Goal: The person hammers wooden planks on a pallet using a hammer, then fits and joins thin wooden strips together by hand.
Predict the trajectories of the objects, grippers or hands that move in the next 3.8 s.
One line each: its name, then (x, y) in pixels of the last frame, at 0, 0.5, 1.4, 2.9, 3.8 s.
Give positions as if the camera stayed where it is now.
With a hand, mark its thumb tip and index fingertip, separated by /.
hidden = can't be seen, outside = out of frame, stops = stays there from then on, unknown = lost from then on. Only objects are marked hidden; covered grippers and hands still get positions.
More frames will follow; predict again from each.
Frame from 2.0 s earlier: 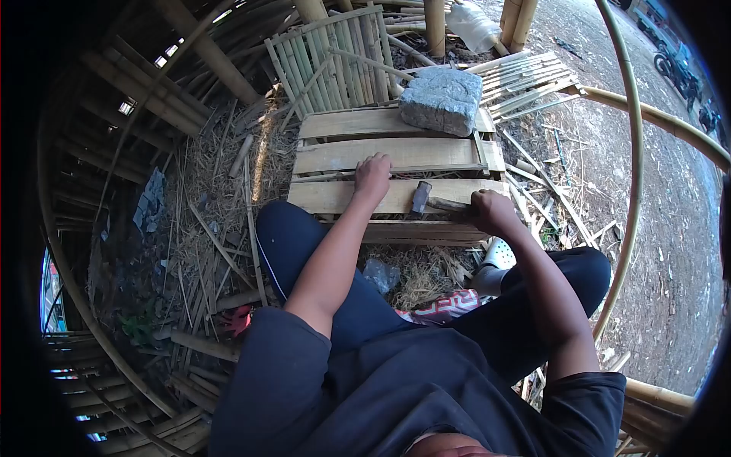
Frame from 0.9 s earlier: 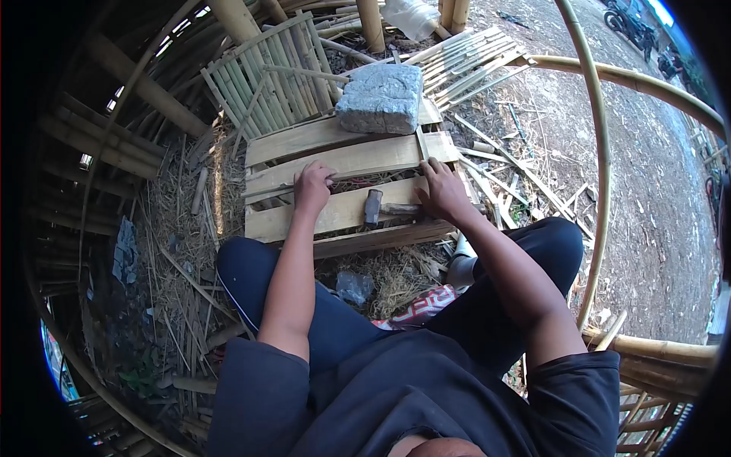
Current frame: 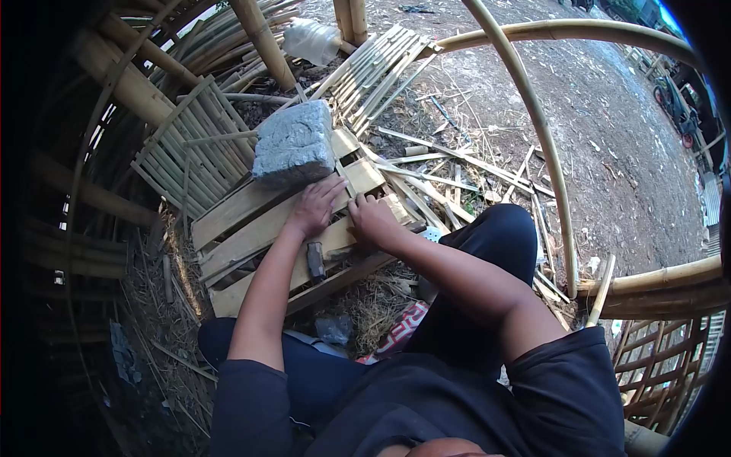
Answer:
hammer with wooden handle: (337, 255) (337, 255) (340, 254) (358, 196) (333, 208)
left hand: (333, 201)/(345, 183) (331, 201)/(345, 179) (328, 201)/(344, 180) (312, 197)/(315, 195) (310, 193)/(310, 194)
right hand: (351, 231)/(356, 206) (348, 247)/(359, 204) (371, 274)/(361, 232) (372, 211)/(403, 216) (354, 222)/(385, 221)

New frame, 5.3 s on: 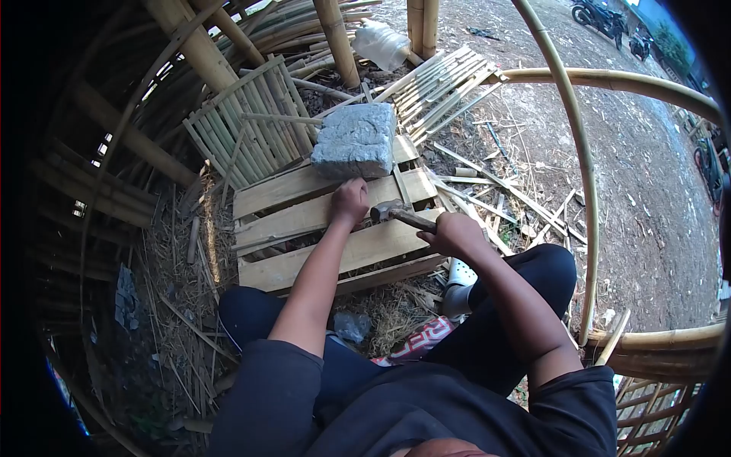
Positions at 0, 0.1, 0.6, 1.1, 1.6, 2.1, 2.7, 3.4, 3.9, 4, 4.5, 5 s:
hammer with wooden handle: (409, 218) (407, 222) (410, 232) (411, 240) stops
right hand: (421, 238)/(444, 236) (422, 242)/(442, 237) (427, 254)/(441, 249) (440, 266)/(442, 264) (419, 249)/(438, 244) (405, 208)/(421, 210) (399, 204)/(416, 206) (409, 209)/(402, 208) (408, 206)/(405, 203) stops

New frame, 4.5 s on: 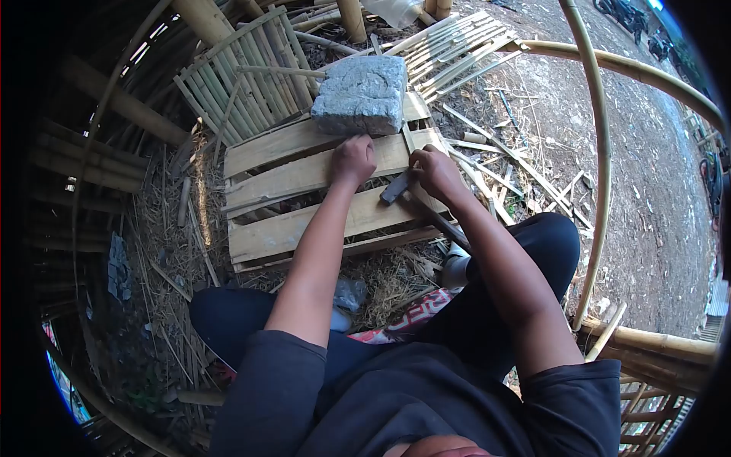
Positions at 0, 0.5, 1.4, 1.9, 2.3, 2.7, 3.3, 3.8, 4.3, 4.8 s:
hammer with wooden handle: (418, 206) (418, 206) (418, 206) (418, 206) (418, 206) (418, 206) (418, 206) (418, 206) (418, 202) (420, 190)
left hand: (366, 145)/(369, 148) (366, 146)/(369, 148) (367, 145)/(369, 148) (366, 145)/(369, 148) (368, 146)/(369, 148) (368, 146)/(369, 148) (368, 147)/(369, 148) (365, 145)/(368, 148) (364, 144)/(367, 145) (342, 141)/(349, 141)
right hand: (416, 170)/(414, 165) (418, 170)/(416, 164) (418, 167)/(416, 165) (417, 170)/(415, 166) (412, 175)/(413, 162) (412, 174)/(411, 162) (414, 172)/(412, 164) (409, 165)/(424, 159) (431, 219)/(444, 220) (417, 199)/(440, 207)

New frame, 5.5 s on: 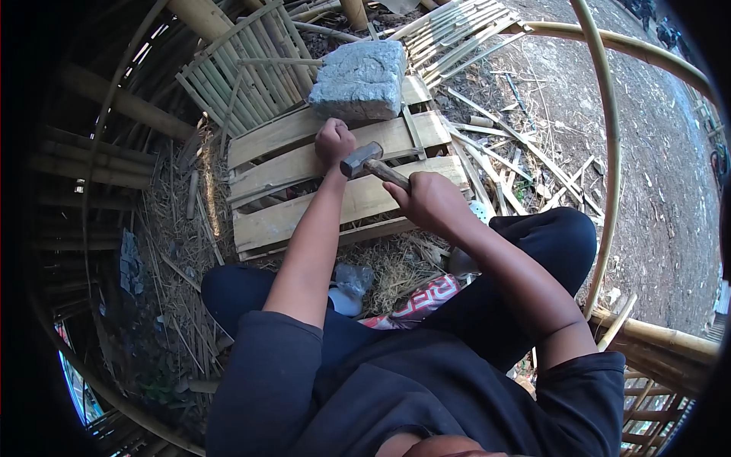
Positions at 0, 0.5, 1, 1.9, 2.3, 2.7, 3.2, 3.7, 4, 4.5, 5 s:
hammer with wooden handle: (386, 174) (415, 166) (417, 165) (426, 163) (419, 168) (420, 166) (421, 168) (411, 160) (444, 153) (435, 154) (417, 161)
right hand: (389, 186)/(419, 201) (410, 177)/(435, 193) (414, 176)/(436, 197) (420, 172)/(441, 194) (415, 178)/(436, 199) (417, 180)/(439, 200) (417, 179)/(442, 201) (413, 175)/(435, 197) (437, 164)/(455, 188) (433, 163)/(453, 190) (419, 173)/(440, 196)

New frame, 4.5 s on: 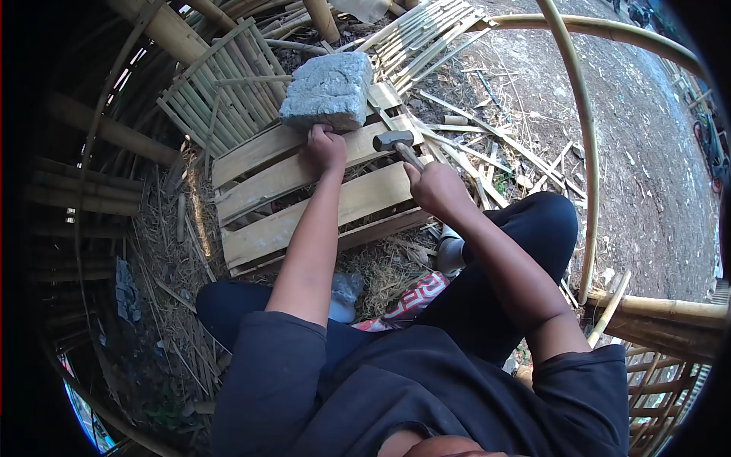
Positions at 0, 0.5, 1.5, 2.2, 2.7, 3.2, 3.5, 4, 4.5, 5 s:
hammer with wooden handle: (408, 155) (391, 164) (374, 151) (384, 160) (372, 161) (375, 151) (408, 145) (398, 147) stops
right hand: (405, 165)/(428, 188) (392, 176)/(415, 196) (374, 163)/(402, 186) (381, 169)/(409, 193) (375, 174)/(401, 194) (378, 165)/(406, 187) (406, 157)/(430, 183) (398, 159)/(422, 184) (400, 160)/(424, 185) (409, 157)/(425, 182)

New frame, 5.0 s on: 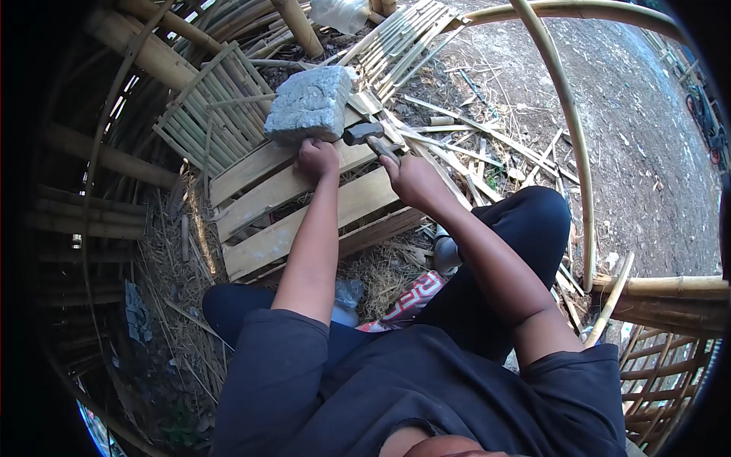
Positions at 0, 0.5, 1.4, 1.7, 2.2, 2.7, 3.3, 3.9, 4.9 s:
hammer with wooden handle: (379, 149) (394, 158) (392, 155) (349, 152) (293, 217) (288, 242) (273, 251) (278, 242) (270, 243)
long thin bamboo strip: (305, 194) (304, 196) (302, 195) (288, 199) (290, 166) (290, 166) (290, 166) (334, 57) (344, 67)
left hand: (315, 140)/(315, 139) (313, 144)/(315, 144) (311, 141)/(314, 140) (301, 145)/(309, 137) (284, 207)/(279, 204) (263, 221)/(257, 218) (273, 216)/(268, 208) (277, 208)/(274, 203) (271, 219)/(265, 214)
right hand: (386, 160)/(406, 182) (392, 167)/(410, 190) (393, 164)/(408, 182) (354, 164)/(371, 182) (299, 222)/(326, 226) (307, 194)/(336, 196) (398, 96)/(399, 74) (387, 75)/(388, 74) (389, 98)/(392, 93)

